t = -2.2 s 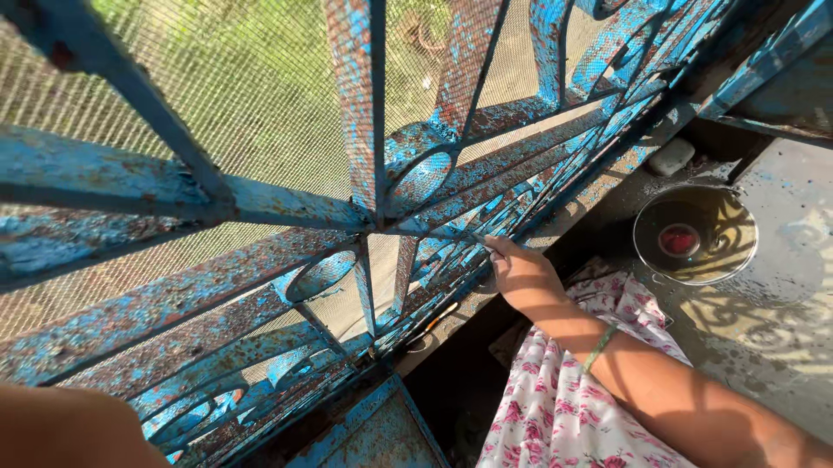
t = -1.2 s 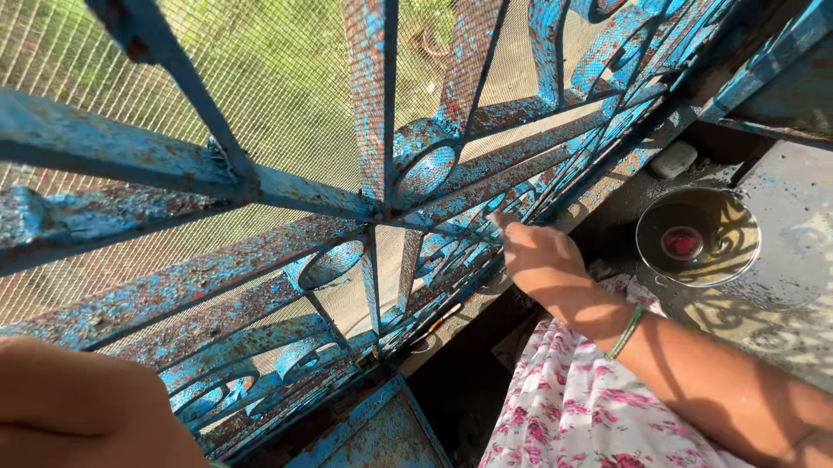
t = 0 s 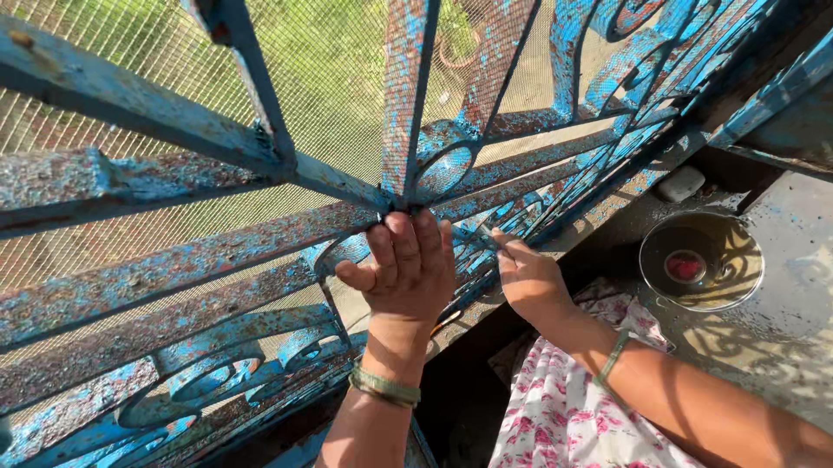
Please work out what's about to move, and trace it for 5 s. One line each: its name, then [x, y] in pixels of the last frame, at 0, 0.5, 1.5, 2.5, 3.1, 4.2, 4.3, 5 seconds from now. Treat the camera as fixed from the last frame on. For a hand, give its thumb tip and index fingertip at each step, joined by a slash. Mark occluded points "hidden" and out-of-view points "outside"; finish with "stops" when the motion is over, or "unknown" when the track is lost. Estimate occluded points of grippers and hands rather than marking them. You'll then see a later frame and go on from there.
metal scraping knife: [492, 243] [490, 261] [482, 265] [482, 285] [469, 258] [469, 263] [449, 260] [467, 261]
left hand: [440, 221]/[421, 197] [437, 241]/[415, 222] [520, 312]/[514, 285] [480, 305]/[523, 308] [489, 301]/[538, 315] [497, 296]/[528, 318] [499, 295]/[533, 318] [507, 296]/[542, 319]
right hand: [498, 264]/[490, 245] [502, 270]/[492, 254] [475, 278]/[463, 241] [468, 265]/[451, 240] [467, 264]/[452, 238] [461, 291]/[441, 259] [458, 279]/[445, 260] [468, 282]/[477, 280]

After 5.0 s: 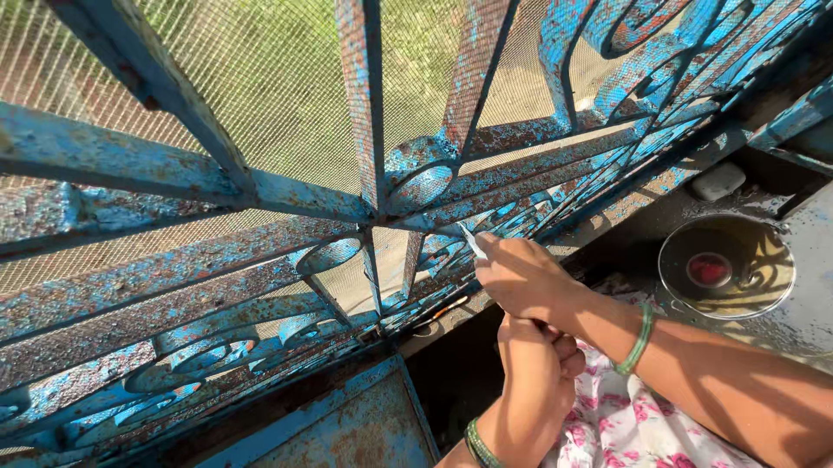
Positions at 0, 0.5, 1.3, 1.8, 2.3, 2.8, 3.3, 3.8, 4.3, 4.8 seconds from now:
metal scraping knife: [478, 250] [465, 258] [440, 227] [444, 227] [568, 189] [615, 91] [515, 119] hidden hidden hidden
left hand: [514, 290]/[545, 318] [513, 309]/[562, 332] [493, 282]/[535, 316] [516, 290]/[556, 319] [595, 236]/[639, 266] [650, 147]/[667, 179] [540, 164]/[571, 180] [550, 179]/[565, 193] [500, 229]/[514, 235] [502, 228]/[517, 232]
right hand: [476, 270]/[486, 270] [479, 266]/[478, 276] [447, 246]/[452, 240] [452, 245]/[459, 237] [574, 205]/[544, 186] [605, 106]/[581, 48] [504, 141]/[482, 88] [478, 191]/[460, 149] [455, 238]/[442, 214] [444, 248]/[437, 230]

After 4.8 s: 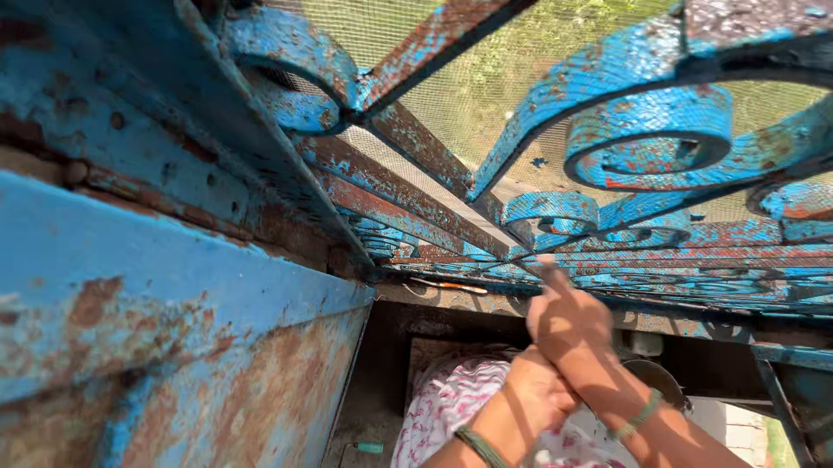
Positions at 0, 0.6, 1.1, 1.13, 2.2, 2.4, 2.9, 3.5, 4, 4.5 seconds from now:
metal scraping knife: hidden hidden [519, 313] [522, 312] [572, 301] [585, 298] [558, 290] [577, 294] [564, 291] [578, 277]
left hand: [606, 336]/[615, 353] [574, 319]/[585, 340] [511, 331]/[525, 368] [517, 338]/[527, 367] [594, 372]/[596, 353] [605, 389]/[566, 353] [563, 393]/[553, 355] [578, 400]/[559, 368] [556, 397]/[547, 364] [577, 340]/[578, 357]
right hand: [545, 298]/[548, 276] [549, 293]/[560, 275] [514, 325]/[516, 320] [516, 325]/[516, 319] [579, 306]/[592, 288] [570, 320]/[577, 302] [538, 344]/[547, 328] [550, 336]/[567, 328] [535, 329]/[543, 324] [573, 292]/[572, 291]

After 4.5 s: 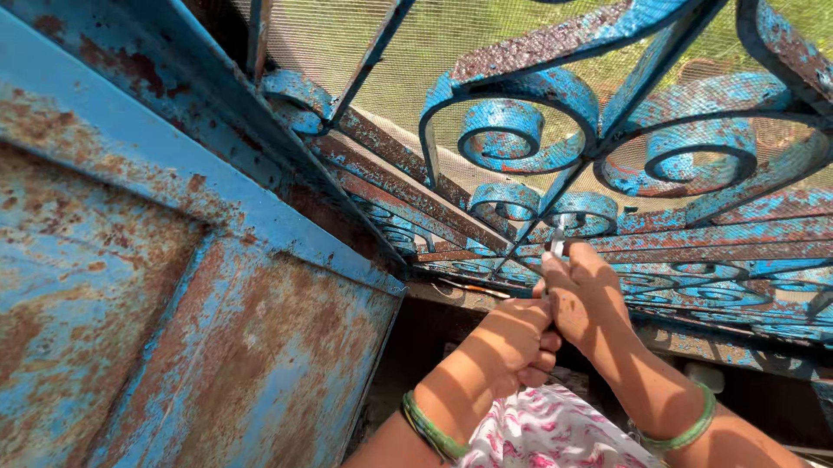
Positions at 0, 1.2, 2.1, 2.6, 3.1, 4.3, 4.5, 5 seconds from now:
metal scraping knife: [556, 251] [589, 253] [587, 300] [649, 244] [618, 246] [555, 267] [547, 274] [512, 221]
left hand: [555, 306]/[555, 320] [573, 356]/[570, 352] [574, 363]/[563, 339] [652, 368]/[650, 354] [625, 386]/[626, 376] [566, 364]/[562, 366] [565, 356]/[552, 335] [546, 317]/[542, 311]
right hand: [546, 259]/[551, 263] [597, 245]/[591, 263] [582, 285]/[577, 290] [627, 285]/[643, 284] [595, 288]/[604, 281] [532, 297]/[537, 285] [523, 293]/[538, 263] [511, 265]/[518, 258]

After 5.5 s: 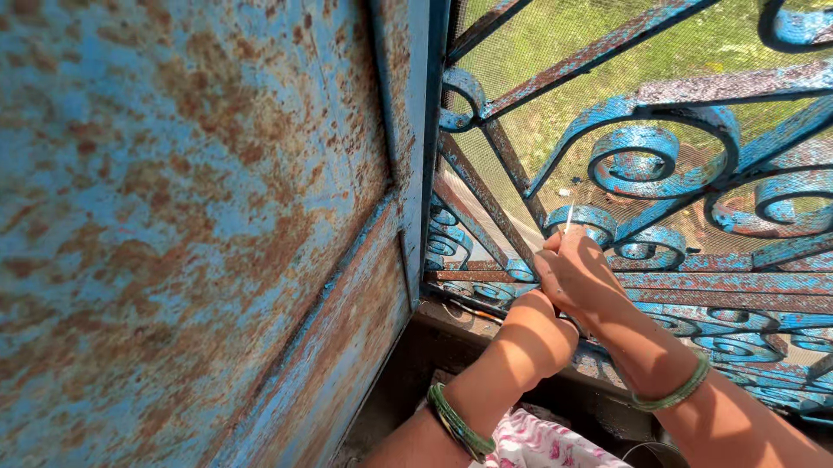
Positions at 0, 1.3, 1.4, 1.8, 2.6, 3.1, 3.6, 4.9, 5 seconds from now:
metal scraping knife: [566, 230] [546, 230] [542, 240] [542, 240] [608, 228] [631, 219] [620, 226] [601, 208] [583, 231]
left hand: [570, 328]/[568, 320] [536, 304]/[519, 302] [533, 309]/[513, 303] [520, 272]/[511, 306] [571, 296]/[578, 318] [603, 279]/[606, 308] [604, 290]/[606, 314] [575, 290]/[580, 314] [584, 317]/[594, 338]
right hand: [543, 267]/[551, 270] [516, 250]/[515, 265] [514, 251]/[514, 266] [520, 250]/[518, 242] [584, 237]/[580, 233] [599, 266]/[605, 267] [596, 267]/[604, 261] [581, 265]/[592, 261] [567, 264]/[576, 271]

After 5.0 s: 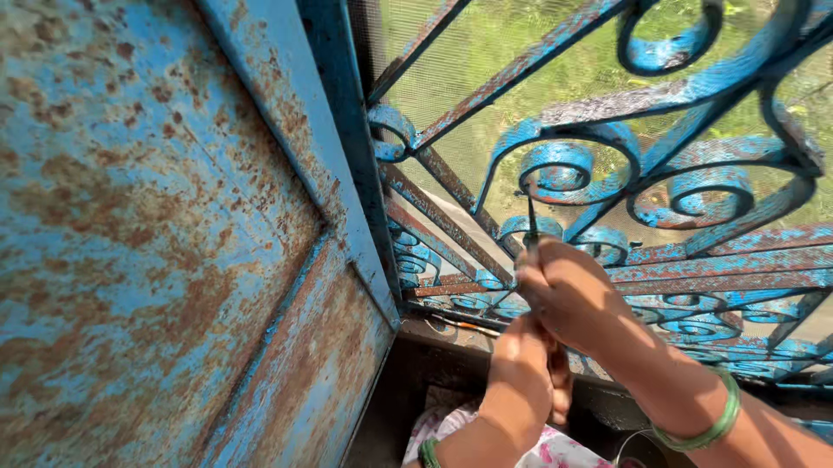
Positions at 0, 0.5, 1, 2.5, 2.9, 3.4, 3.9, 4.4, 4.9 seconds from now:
metal scraping knife: [532, 234] [598, 197] [612, 171] [677, 193] [713, 190] [633, 254] [563, 314] [530, 247] [561, 251]
left hand: [543, 316]/[554, 336] [655, 351]/[638, 347] [550, 219]/[542, 167] [640, 71]/[679, 36] [623, 68]/[691, 31] [588, 285]/[584, 277] [565, 324]/[569, 318] [538, 312]/[526, 306] [564, 305]/[553, 308]
right hand: [519, 268]/[530, 273] [659, 204]/[584, 185] [644, 188]/[638, 161] [624, 208]/[713, 230] [688, 233]/[713, 212] [627, 258]/[634, 209] [578, 251]/[561, 248] [531, 198]/[518, 206] [565, 209]/[550, 209]

